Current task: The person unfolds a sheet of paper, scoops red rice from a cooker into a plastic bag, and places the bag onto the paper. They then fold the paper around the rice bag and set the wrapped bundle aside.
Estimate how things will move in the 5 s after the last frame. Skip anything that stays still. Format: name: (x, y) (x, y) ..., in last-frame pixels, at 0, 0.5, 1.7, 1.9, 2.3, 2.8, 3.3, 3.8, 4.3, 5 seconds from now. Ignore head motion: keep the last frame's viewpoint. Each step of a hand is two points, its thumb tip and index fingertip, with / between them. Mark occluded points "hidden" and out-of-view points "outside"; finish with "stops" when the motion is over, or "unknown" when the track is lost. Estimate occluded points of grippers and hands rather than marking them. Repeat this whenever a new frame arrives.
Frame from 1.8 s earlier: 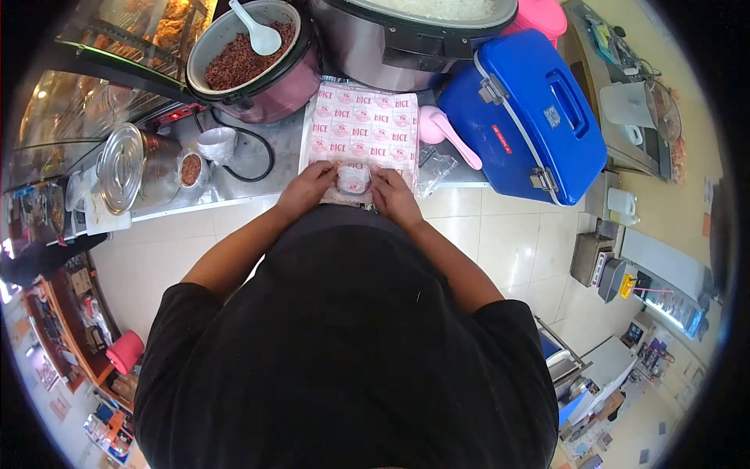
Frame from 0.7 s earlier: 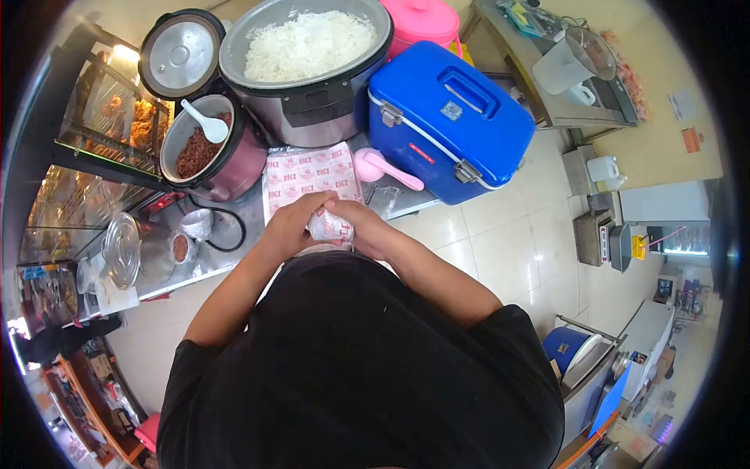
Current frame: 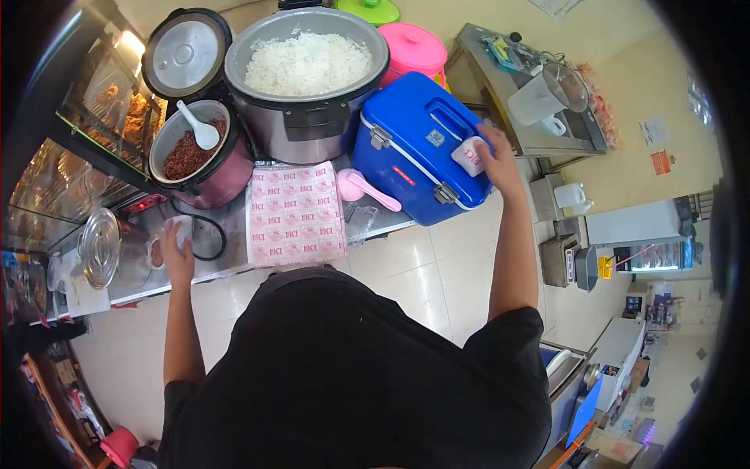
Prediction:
small plastic-lined cup: (156, 253) (156, 250) (282, 210) (295, 209) (293, 209) (291, 209) (289, 211) (275, 220) (294, 215) (362, 210)
molded portion of red rice: (156, 253) (157, 249) hidden hidden hidden hidden hidden hidden (293, 224) (293, 224)
left hand: (187, 237)/(178, 220) (175, 256)/(144, 242) (263, 266)/(269, 255) (263, 264)/(265, 261) (262, 263)/(263, 257) (262, 265)/(263, 260) (259, 265)/(263, 259) (260, 265)/(265, 258) (258, 265)/(257, 261) (265, 262)/(267, 255)
right hand: (483, 140)/(481, 126) (416, 174)/(429, 145) (279, 226)/(293, 195) (287, 218)/(301, 194) (290, 215)/(300, 194) (290, 215)/(299, 193) (288, 218)/(299, 192) (277, 233)/(284, 204) (289, 209)/(297, 198) (356, 224)/(360, 199)

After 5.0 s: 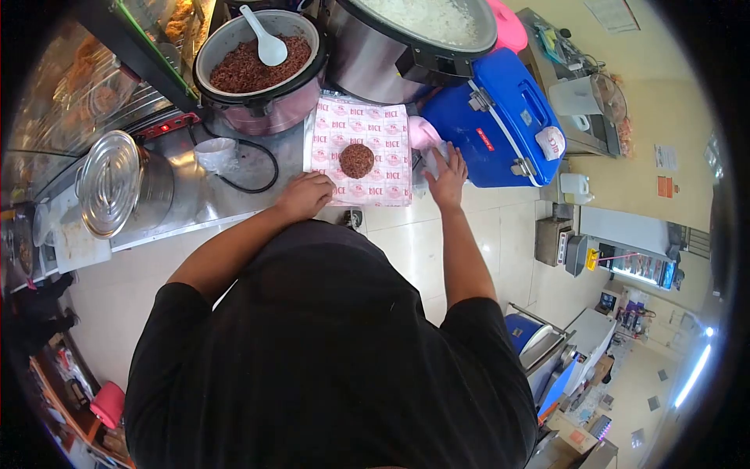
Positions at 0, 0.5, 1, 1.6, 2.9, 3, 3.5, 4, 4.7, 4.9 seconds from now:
pink-printed rice wrapping sheet: (360, 152) (361, 153) (360, 170) (356, 168) (358, 169) (358, 169) (359, 169) (361, 187) stops
molded portion of red rice: (356, 161) (356, 161) (356, 182) (359, 167) (359, 167) (359, 167) (359, 167) hidden hidden hidden
left hand: (328, 199)/(330, 192) (330, 192)/(331, 182) (321, 201)/(320, 198) (315, 167)/(317, 175) (345, 209)/(361, 184) (345, 208)/(362, 184) (343, 208)/(362, 184) (366, 193)/(383, 150) (353, 196)/(368, 167) (347, 212)/(363, 188)
right hand: (425, 172)/(435, 148) (395, 194)/(396, 189) (405, 207)/(405, 204) (400, 177)/(404, 187) (392, 147)/(394, 131) (396, 139)/(397, 124) (405, 147)/(401, 145) (407, 193)/(404, 185) (415, 171)/(414, 162) (389, 195)/(386, 181)

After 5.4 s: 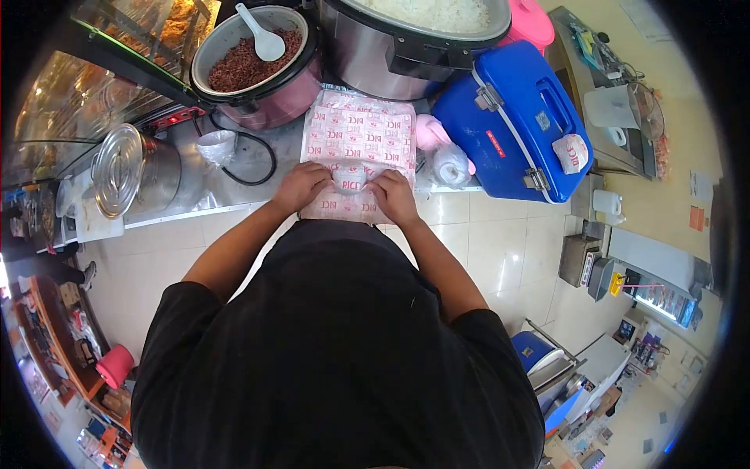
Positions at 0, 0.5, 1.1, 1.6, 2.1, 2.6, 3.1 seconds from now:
pink-printed rice wrapping sheet: (349, 183) (350, 177) (348, 181) (357, 169) (400, 178) (525, 104) (533, 105)
left hand: (328, 184)/(328, 178) (332, 170)/(337, 161) (324, 194)/(328, 183) (348, 185)/(352, 164) (411, 186)/(443, 166) (383, 176)/(396, 149) (378, 188)/(378, 158)
right hand: (371, 189)/(371, 185) (370, 172)/(364, 160) (375, 195)/(371, 176) (367, 192)/(377, 158) (441, 173)/(408, 152) (538, 99)/(534, 90) (456, 187)/(441, 153)

